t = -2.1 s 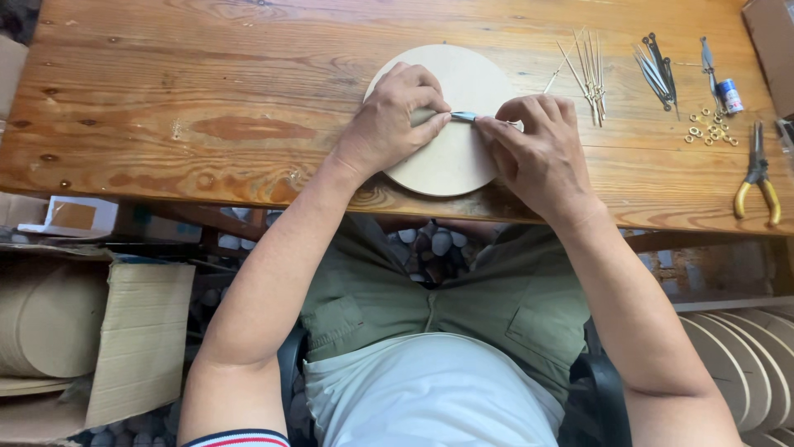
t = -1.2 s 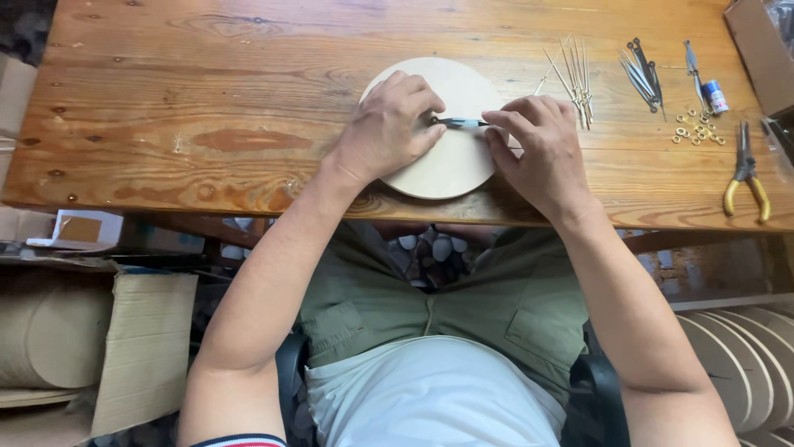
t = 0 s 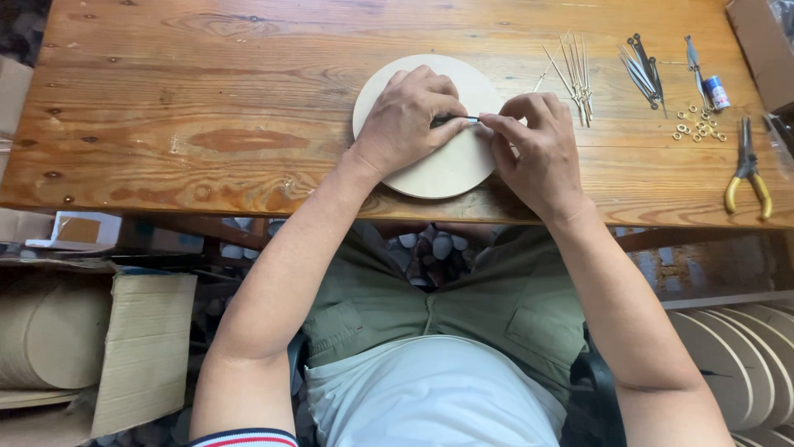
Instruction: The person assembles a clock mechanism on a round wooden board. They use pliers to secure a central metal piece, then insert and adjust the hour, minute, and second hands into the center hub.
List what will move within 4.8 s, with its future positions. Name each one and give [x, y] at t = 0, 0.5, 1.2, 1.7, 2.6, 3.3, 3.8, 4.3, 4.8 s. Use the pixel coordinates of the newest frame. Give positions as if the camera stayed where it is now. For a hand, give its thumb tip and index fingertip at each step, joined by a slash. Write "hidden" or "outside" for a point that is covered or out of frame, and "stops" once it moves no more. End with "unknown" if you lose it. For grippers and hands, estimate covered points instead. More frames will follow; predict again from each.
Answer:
round wooden clock board with clock hands: [429, 125] [430, 125] [430, 125] [437, 119] [450, 149] stops
left hand: [471, 125]/[462, 121] [473, 125]/[462, 120] [462, 137]/[465, 100] [399, 191]/[370, 79] [405, 204]/[385, 126] [430, 158]/[430, 137] [468, 155]/[469, 140] [474, 154]/[474, 147] [475, 152]/[475, 150]
right hand: [499, 127]/[483, 120] [498, 127]/[481, 118] [525, 133]/[525, 99] [506, 157]/[523, 105] [520, 168]/[535, 148] [538, 172]/[536, 158] [506, 145]/[511, 128] stops

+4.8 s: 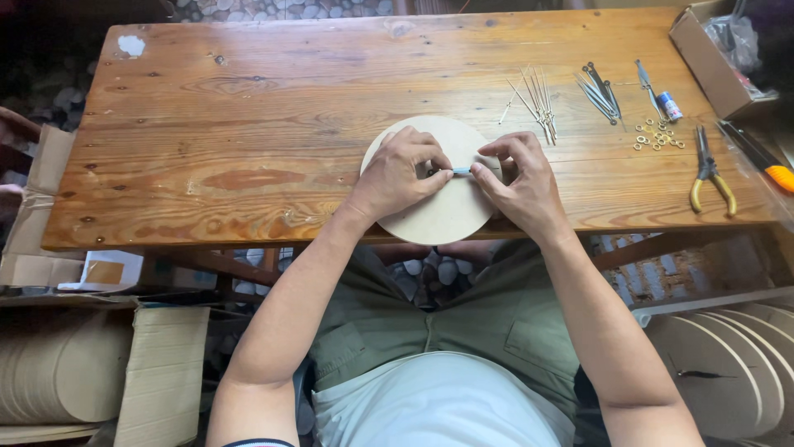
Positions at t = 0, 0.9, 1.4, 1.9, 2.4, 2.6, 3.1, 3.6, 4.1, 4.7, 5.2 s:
round wooden clock board with clock hands: [431, 179] [429, 178] [430, 178] [431, 178] [431, 179] [433, 178] [434, 169] [431, 155] [430, 154] [428, 147] [432, 153]
left hand: [450, 175]/[450, 173] [455, 179]/[455, 168] [461, 173]/[461, 170] [461, 174]/[460, 171] [461, 178]/[461, 166] [423, 179]/[436, 150] [366, 197]/[371, 152] [367, 173]/[363, 144] [365, 171]/[359, 142] [362, 164]/[359, 141] [367, 181]/[366, 153]
right hand: [474, 167]/[481, 151] [474, 167]/[482, 151] [475, 166]/[481, 151] [473, 167]/[482, 149] [478, 163]/[481, 148] [505, 155]/[494, 136] [500, 180]/[513, 130] [493, 165]/[519, 126] [489, 162]/[516, 125] [490, 150]/[519, 115] [493, 156]/[516, 114]

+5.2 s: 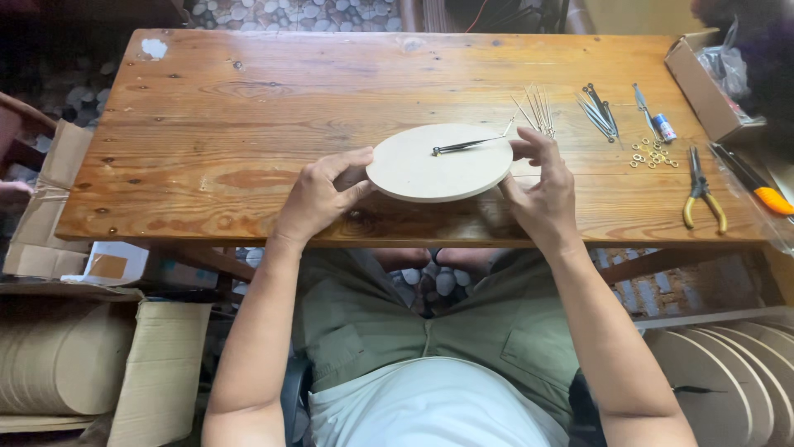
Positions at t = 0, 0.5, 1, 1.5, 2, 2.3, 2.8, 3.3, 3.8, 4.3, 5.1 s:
left hand: [376, 185]/[376, 159] [360, 194]/[375, 155] [451, 170]/[449, 151] [453, 166]/[453, 161] [454, 164]/[454, 161] [453, 165]/[453, 160] [453, 164]/[453, 161] [453, 164]/[451, 160] [457, 164]/[455, 158] [456, 163]/[455, 159] [360, 179]/[364, 132]
right hand: [497, 167]/[520, 127] [507, 177]/[500, 143] [478, 156]/[481, 147] [469, 154]/[479, 141] [468, 157]/[479, 140] [467, 158]/[478, 140] [467, 159]/[478, 141] [468, 157]/[476, 142] [468, 161]/[477, 140] [468, 160]/[478, 139] [485, 177]/[509, 123]

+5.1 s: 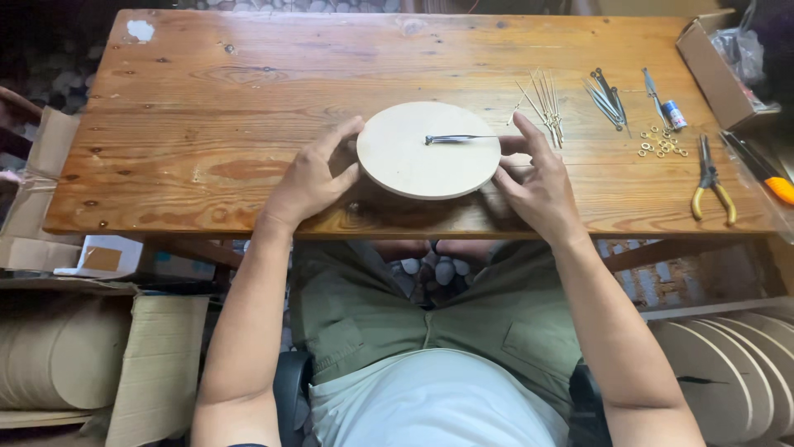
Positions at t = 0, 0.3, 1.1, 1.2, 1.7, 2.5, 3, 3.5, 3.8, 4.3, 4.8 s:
left hand: [359, 171]/[363, 121] [368, 164]/[360, 118] [370, 164]/[361, 121] [369, 165]/[362, 122] [357, 183]/[373, 145] [482, 146]/[481, 140] [485, 143]/[484, 142] [487, 141]/[487, 143] [486, 142]/[488, 140] [383, 124]/[403, 110] [355, 172]/[366, 139]
right hand: [488, 168]/[515, 112] [495, 161]/[517, 117] [490, 159]/[504, 128] [490, 159]/[505, 129] [486, 171]/[501, 131] [488, 168]/[496, 137] [487, 168]/[494, 138] [487, 168]/[493, 141] [487, 168]/[494, 135] [486, 168]/[503, 122] [491, 163]/[506, 115]

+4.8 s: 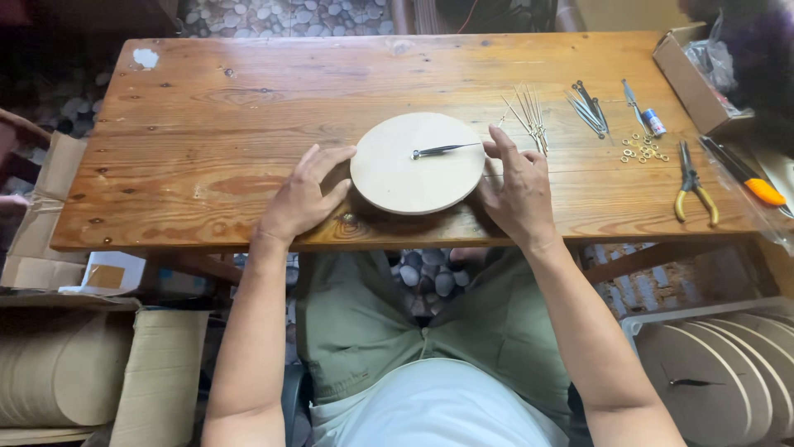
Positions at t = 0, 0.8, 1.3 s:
left hand: [349, 185]/[359, 153] [360, 171]/[364, 145] [358, 176]/[363, 153]
right hand: [480, 172]/[491, 127] [487, 171]/[513, 125] [489, 171]/[516, 126]

